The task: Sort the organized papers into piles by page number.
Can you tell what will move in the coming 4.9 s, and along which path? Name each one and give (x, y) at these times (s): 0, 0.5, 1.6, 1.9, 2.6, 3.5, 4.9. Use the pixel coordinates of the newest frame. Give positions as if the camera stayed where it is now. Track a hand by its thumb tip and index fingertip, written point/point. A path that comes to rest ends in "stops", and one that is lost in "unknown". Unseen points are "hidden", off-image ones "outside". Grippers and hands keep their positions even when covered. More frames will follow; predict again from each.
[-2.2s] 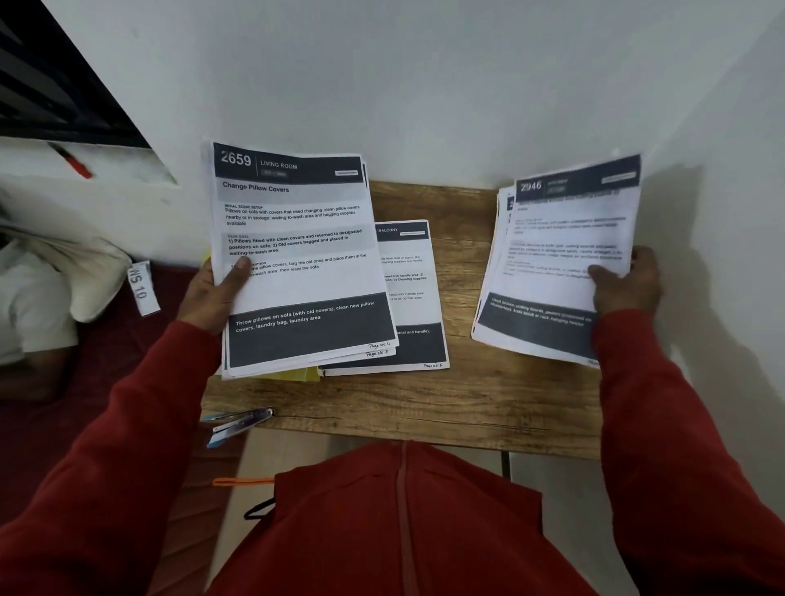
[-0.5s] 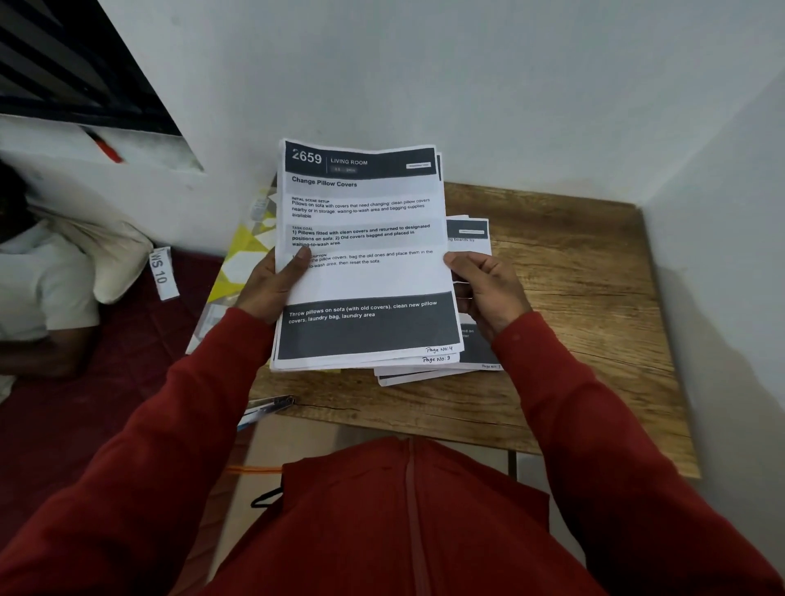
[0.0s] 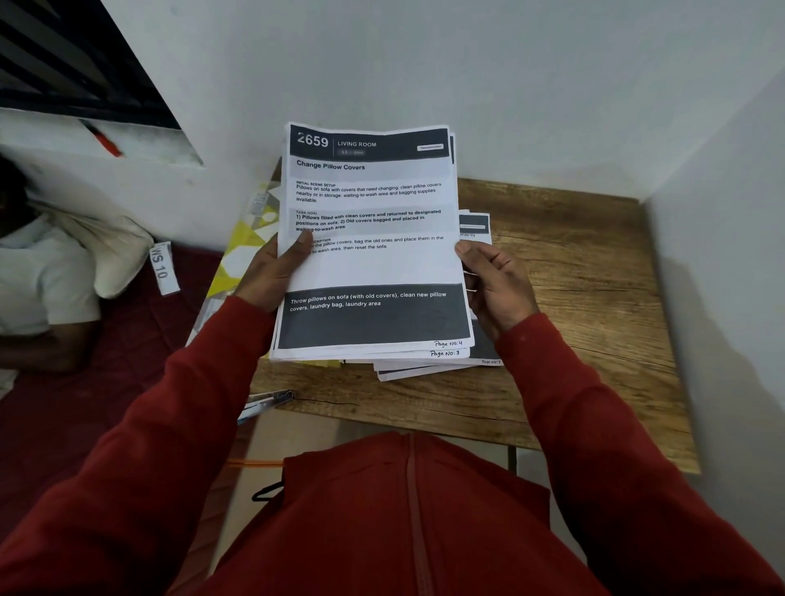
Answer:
stack of mixed printed papers: (372, 243) (375, 243) (374, 265) (371, 274) (283, 295) (304, 290) (317, 288)
stack of dark-banded papers topped by sheet 2946: (466, 295) (466, 295) (466, 295) (466, 295) (434, 289) (536, 288) (513, 298)
dark-banded sheet 2659: (373, 238) (379, 236) (382, 256) (375, 265) (288, 289) (310, 285) (310, 278)
left hand: (311, 234)/(323, 227) (314, 237)/(325, 226) (323, 263)/(329, 246) (313, 260)/(325, 250) (230, 290)/(230, 281) (251, 284)/(254, 273) (260, 287)/(268, 280)
right hand: (455, 250)/(443, 253) (460, 251)/(451, 254) (446, 267)/(453, 264) (444, 269)/(444, 275) (467, 315)/(509, 298) (569, 325)/(586, 314) (562, 316)/(576, 294)

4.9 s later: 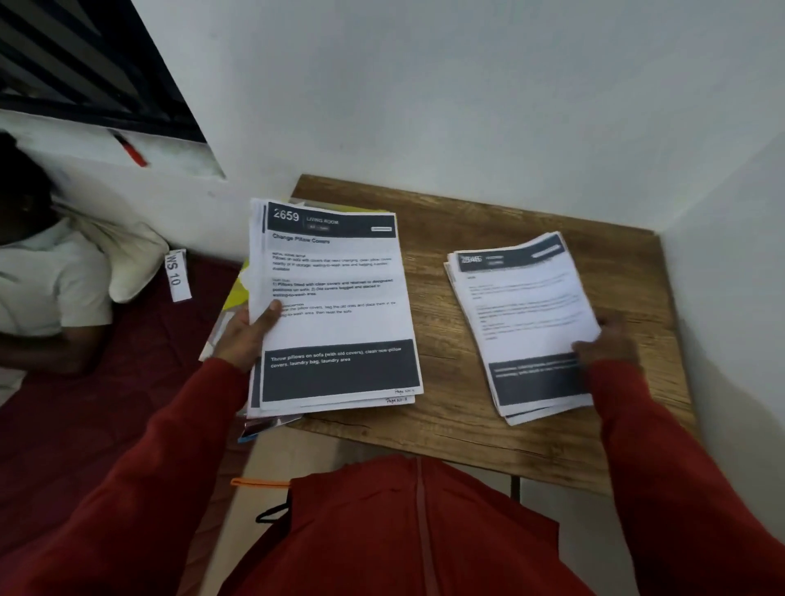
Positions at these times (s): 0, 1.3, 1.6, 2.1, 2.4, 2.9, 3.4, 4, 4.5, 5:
stack of mixed printed papers: (334, 307) (274, 265) (332, 249) (387, 243) (363, 250) (331, 259) (296, 273) (376, 270) (412, 280) (338, 269)
stack of dark-banded papers topped by sheet 2946: (527, 326) (557, 330) (557, 330) (555, 328) (555, 304) (555, 255) (424, 306) (563, 328) (587, 335) (587, 335)
dark-banded sheet 2659: (337, 305) (429, 328) (495, 349) (495, 349) (495, 349) (495, 349) hidden hidden hidden hidden
dark-banded sheet 3791: hidden (277, 266) (332, 250) (391, 246) (366, 253) (335, 261) (299, 276) (379, 274) (421, 282) (495, 296)
left hand: (278, 305)/(286, 297) (224, 271)/(226, 260) (272, 257)/(275, 245) (329, 246)/(335, 232) unknown
right hand: (576, 346)/(591, 324) (477, 312)/(486, 314) (555, 319)/(588, 312) (586, 360)/(634, 358) unknown

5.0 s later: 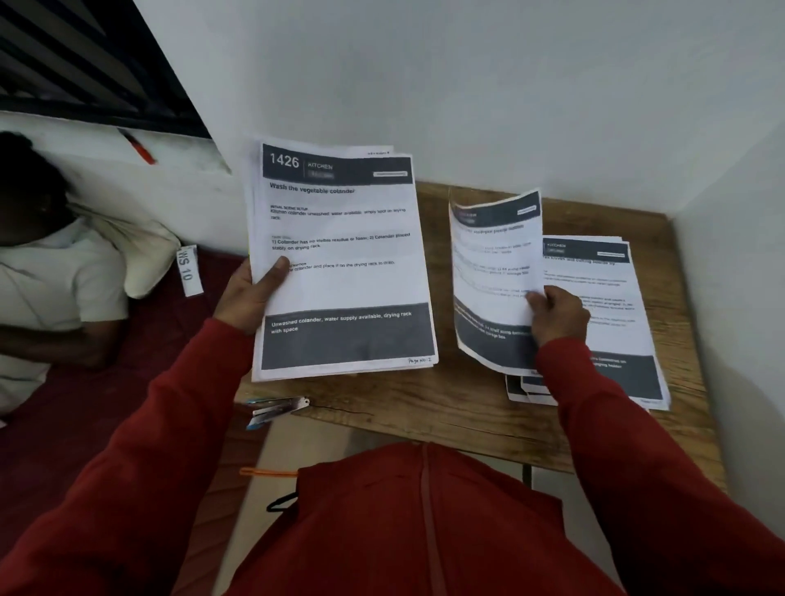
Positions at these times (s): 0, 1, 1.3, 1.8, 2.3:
stack of mixed printed papers: (340, 258) (373, 245) (374, 244) (339, 256) (320, 263)
stack of dark-banded papers topped by sheet 2946: (595, 320) (579, 320) (582, 322) (554, 235) (452, 297)
dark-banded sheet 3791: (498, 283) (482, 315) (482, 315) (482, 315) hidden
dark-banded sheet 1426: (342, 261) (377, 247) (377, 246) (342, 256) (323, 263)
left hand: (286, 263)/(291, 250) (316, 248)/(322, 234) (319, 246)/(324, 231) (287, 259)/(295, 248) (265, 267)/(269, 253)
right hand: (533, 293)/(533, 302) (601, 350)/(657, 345) (612, 350)/(644, 343) (571, 277)/(597, 254) (489, 322)/(504, 301)

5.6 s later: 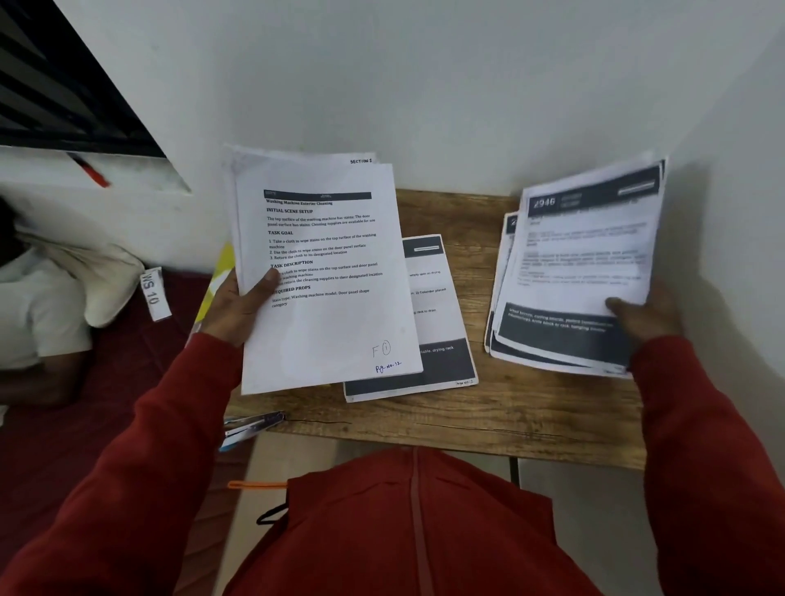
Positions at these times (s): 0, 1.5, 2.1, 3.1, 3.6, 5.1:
stack of mixed printed papers: (325, 270) (277, 294) (214, 294) (255, 317) (314, 310) (414, 285)
stack of dark-banded papers topped by sheet 2946: (577, 268) (398, 310) (384, 287) (333, 319) (375, 314) (610, 328)
white washing machine instruction sheet: (326, 273) (275, 295) (207, 293) (250, 317) (311, 311) (421, 285)
left hand: (275, 274)/(276, 259) (232, 299)/(240, 292) (186, 310)/(200, 303) (223, 327)/(229, 318) (274, 308)/(282, 300) (372, 280)/(373, 274)
right hand: (605, 294)/(621, 272) (445, 334)/(443, 315) (429, 330)/(443, 294) (389, 335)/(384, 304) (389, 320)/(401, 303) (473, 285)/(484, 274)

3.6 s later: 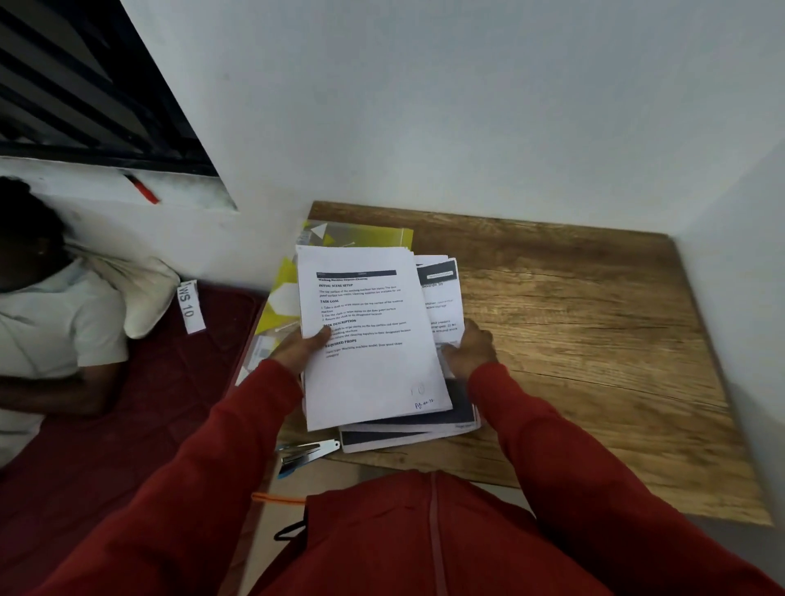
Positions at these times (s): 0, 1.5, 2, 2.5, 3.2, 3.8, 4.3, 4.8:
stack of mixed printed papers: (368, 334) (480, 316) (408, 321) (405, 313) (442, 323) (414, 321) (387, 316) (436, 322)
stack of dark-banded papers topped by sheet 2946: (439, 344) (713, 376) stops
white washing machine instruction sheet: (369, 337) (494, 318) (504, 290) (565, 333) (596, 339) (596, 339) hidden hidden
white return packaging instruction sheet: hidden hidden (403, 321) (412, 316) (461, 320) (522, 300) (558, 331) (587, 336)
white glasses cleaning instruction sheet: hidden hidden hidden hidden hidden (410, 321) (388, 316) (439, 322)
left hand: (330, 332)/(336, 323) (440, 310)/(435, 302) (394, 311)/(397, 302) (364, 312)/(369, 300) (404, 318)/(402, 308) (386, 316)/(387, 306) (349, 315)/(349, 302) (398, 313)/(397, 304)
right hand: (443, 347)/(453, 330) (540, 318)/(552, 307) (549, 304)/(552, 298) (615, 340)/(632, 325) (513, 333)/(530, 337) (574, 319)/(574, 320) (607, 340)/(625, 329) (496, 339)/(502, 334)

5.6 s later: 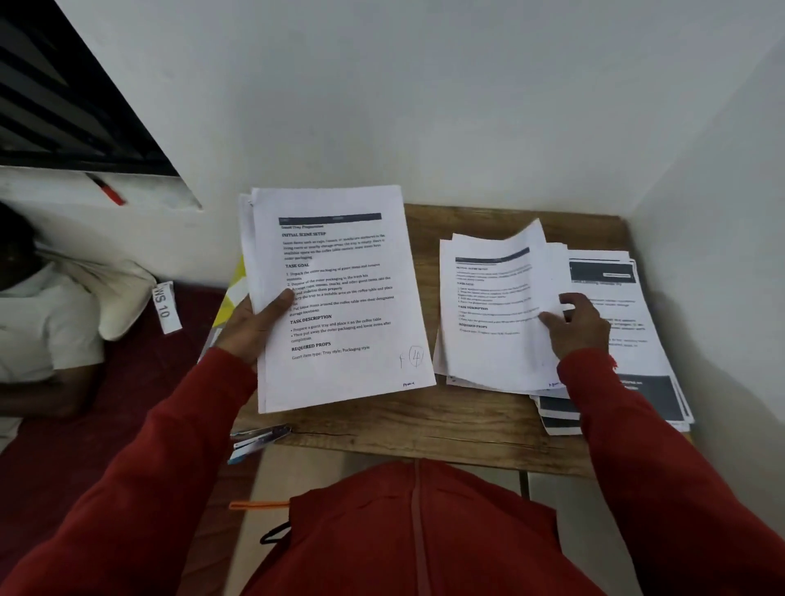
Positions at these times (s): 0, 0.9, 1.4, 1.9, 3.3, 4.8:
stack of mixed printed papers: (337, 299) (359, 300) (368, 292) (369, 299) (367, 301) (301, 300)
white snack tray instruction sheet: (340, 297) (447, 284) (516, 304) (516, 304) hidden hidden
white oil bottle instruction sheet: hidden (350, 296) (372, 290) (412, 287) (521, 295) hidden
white office desk instruction sheet: hidden hidden hidden hidden (403, 296) (496, 314)
left hand: (294, 295)/(297, 285) (326, 292)/(333, 285) (314, 291)/(322, 282) (333, 290)/(340, 282) (325, 288)/(334, 280) (251, 290)/(259, 280)
right hand: (542, 315)/(558, 301) (513, 302)/(515, 321) (530, 307)/(567, 294) (476, 307)/(478, 330) (468, 313)/(464, 307) (385, 309)/(388, 307)

